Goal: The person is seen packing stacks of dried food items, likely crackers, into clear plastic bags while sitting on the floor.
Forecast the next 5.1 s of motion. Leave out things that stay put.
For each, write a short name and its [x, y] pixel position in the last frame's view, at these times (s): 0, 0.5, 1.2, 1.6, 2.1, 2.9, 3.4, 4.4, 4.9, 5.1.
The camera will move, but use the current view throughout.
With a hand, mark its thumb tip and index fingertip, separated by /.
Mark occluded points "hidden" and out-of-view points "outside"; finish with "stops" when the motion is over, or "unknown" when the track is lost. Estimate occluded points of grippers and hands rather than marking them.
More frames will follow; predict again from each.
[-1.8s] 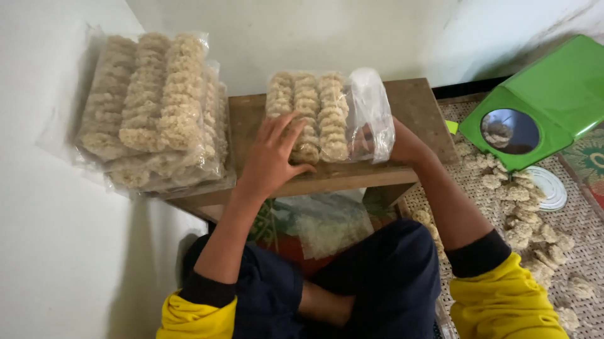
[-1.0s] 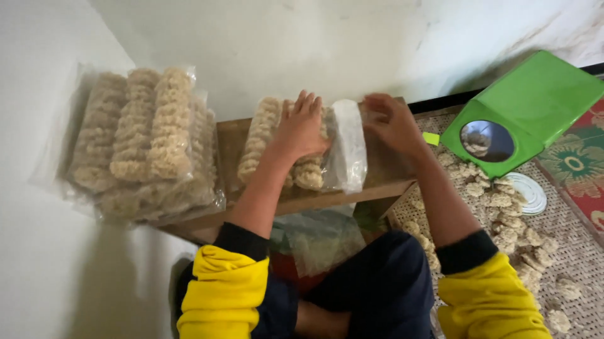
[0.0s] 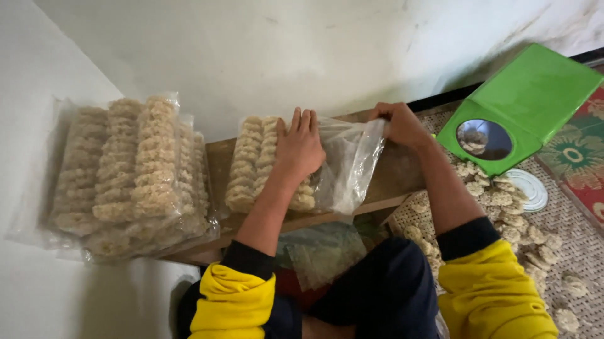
clear plastic bag of crackers: [283, 164] [287, 166] [282, 161] [277, 159] [285, 158] [286, 148] [314, 143] [357, 148] [364, 152] [365, 152]
left hand: [319, 146]/[313, 114] [324, 162]/[320, 128] [317, 160]/[323, 139] [310, 172]/[313, 153] [342, 149]/[339, 122] [347, 152]/[354, 127] [360, 172]/[385, 161] [287, 131]/[293, 129] [231, 126]/[238, 119] [219, 125]/[222, 120]
right hand: [375, 133]/[369, 122] [390, 136]/[395, 121] [373, 204]/[371, 181] [379, 153]/[380, 120] [367, 134]/[365, 124] [388, 154]/[390, 139] [401, 130]/[388, 109] [318, 155]/[309, 128] [332, 144]/[324, 121] [333, 139]/[328, 120]

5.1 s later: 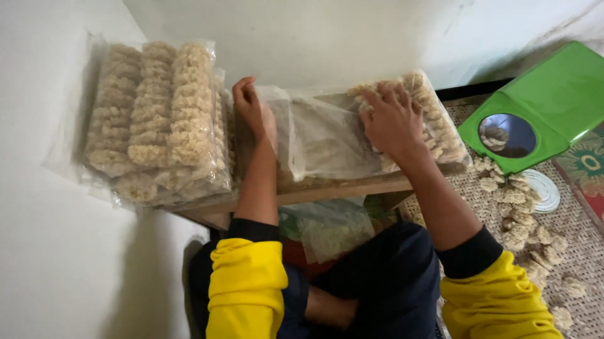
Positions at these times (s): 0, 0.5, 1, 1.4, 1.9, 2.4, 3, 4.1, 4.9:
clear plastic bag of crackers: [396, 127] [406, 121] [404, 119] [400, 121] [403, 121] [403, 119] [395, 121] [369, 138] [344, 99]
left hand: [250, 84]/[253, 79] [306, 127]/[295, 127] [272, 154]/[272, 149] [281, 133]/[276, 133] [259, 102]/[263, 102] [267, 116]/[261, 114] [247, 117]/[233, 87] [309, 89]/[302, 79] [305, 68]/[290, 50]
right hand: [368, 110]/[364, 90] [378, 103]/[378, 88] [376, 104]/[380, 84] [379, 103]/[378, 85] [380, 101]/[380, 84] [379, 100]/[379, 83] [393, 82]/[413, 61] [382, 77]/[386, 83] [423, 42]/[427, 42]

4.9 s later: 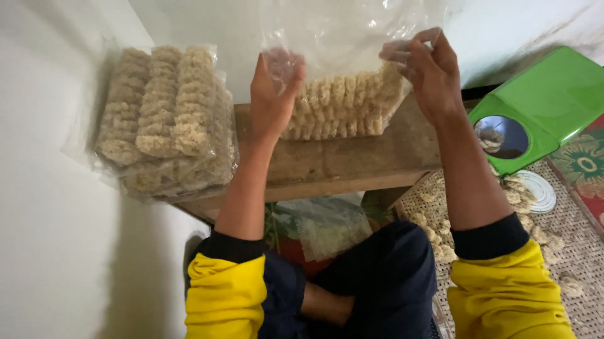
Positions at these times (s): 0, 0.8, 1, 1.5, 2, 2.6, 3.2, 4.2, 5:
clear plastic bag of crackers: [342, 99] [342, 100] [343, 100] [339, 104] [341, 110] [348, 107] [342, 125] [356, 123] [353, 120]
left hand: [305, 70]/[292, 55] [318, 89]/[298, 69] [306, 78]/[297, 86] [284, 64]/[259, 46] [291, 84]/[289, 93] [316, 93]/[275, 63] [299, 87]/[278, 95] [310, 138]/[306, 167] [291, 149]/[294, 149]
right hand: [415, 47]/[418, 47] [378, 92]/[383, 74] [396, 66]/[396, 71] [399, 66]/[409, 54] [385, 131]/[398, 84] [374, 120]/[384, 77] [359, 98]/[381, 106] [344, 112]/[362, 84] [337, 112]/[356, 89]

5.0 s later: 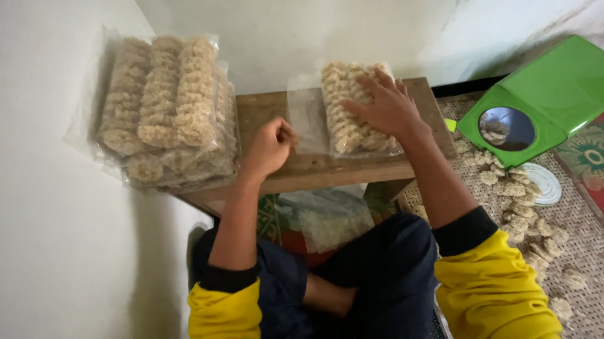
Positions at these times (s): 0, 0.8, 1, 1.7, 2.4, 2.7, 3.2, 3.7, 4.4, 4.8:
clear plastic bag of crackers: [355, 109] [355, 118] [357, 117] [278, 126] [271, 151] stops
left hand: [292, 139]/[295, 139] [296, 94]/[294, 93] [297, 83]/[299, 80] [258, 99]/[259, 94] [313, 219]/[314, 225] [295, 199]/[302, 210] [297, 209]/[305, 214] [332, 215]/[323, 200] [311, 206]/[313, 192] [295, 206]/[296, 192]
right hand: [340, 101]/[360, 78] [341, 114]/[359, 86] [341, 111]/[362, 84] [297, 127]/[314, 94] [365, 164]/[366, 183] [351, 211]/[351, 209] [356, 201]/[362, 205] [335, 191]/[339, 184] [360, 198]/[353, 203] [387, 189]/[388, 184]

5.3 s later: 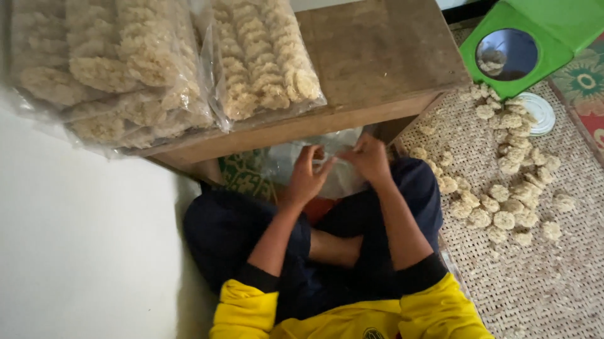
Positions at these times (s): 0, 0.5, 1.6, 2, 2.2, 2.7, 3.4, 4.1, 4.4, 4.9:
empty clear plastic bag: [330, 166] [320, 171] [318, 170] [325, 162] [324, 162] [320, 160] [328, 160] [327, 159] [324, 162] [330, 157]
left hand: [334, 158]/[323, 149] [287, 173]/[285, 146] [267, 151]/[265, 147] [285, 165]/[282, 152] [280, 156]/[285, 159] [273, 158]/[265, 161] [283, 156]/[286, 159] [287, 162]/[290, 158] [281, 159]/[277, 160] [307, 172]/[294, 157]
right hand: [342, 156]/[358, 151] [355, 157]/[360, 155] [357, 152]/[362, 142] [363, 145]/[365, 140] [365, 147]/[362, 142] [357, 162]/[367, 151] [367, 145]/[373, 146] [357, 152]/[362, 144] [358, 164]/[362, 153] [365, 155]/[362, 143]

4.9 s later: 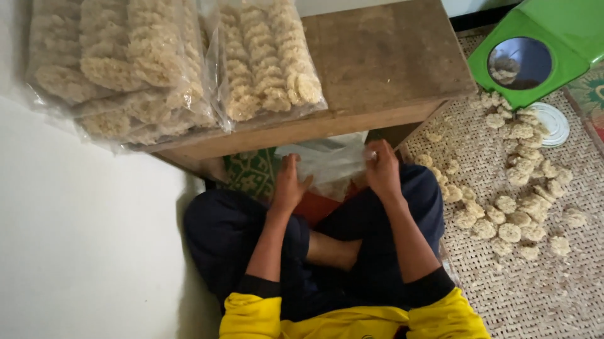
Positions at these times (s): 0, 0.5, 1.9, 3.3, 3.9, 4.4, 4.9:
empty clear plastic bag: [332, 164] [325, 166] [325, 165] [329, 158] [337, 175] [330, 183] [331, 173]
left hand: [312, 175]/[300, 159] [296, 174]/[290, 165] [292, 178]/[288, 166] [312, 172]/[295, 163] [307, 188]/[300, 178] [295, 181]/[289, 168] [324, 188]/[297, 170]
right hand: [371, 160]/[368, 148] [351, 176]/[359, 162] [366, 170]/[365, 155] [360, 163]/[372, 147] [372, 176]/[373, 167] [364, 173]/[366, 161] [351, 177]/[364, 158]

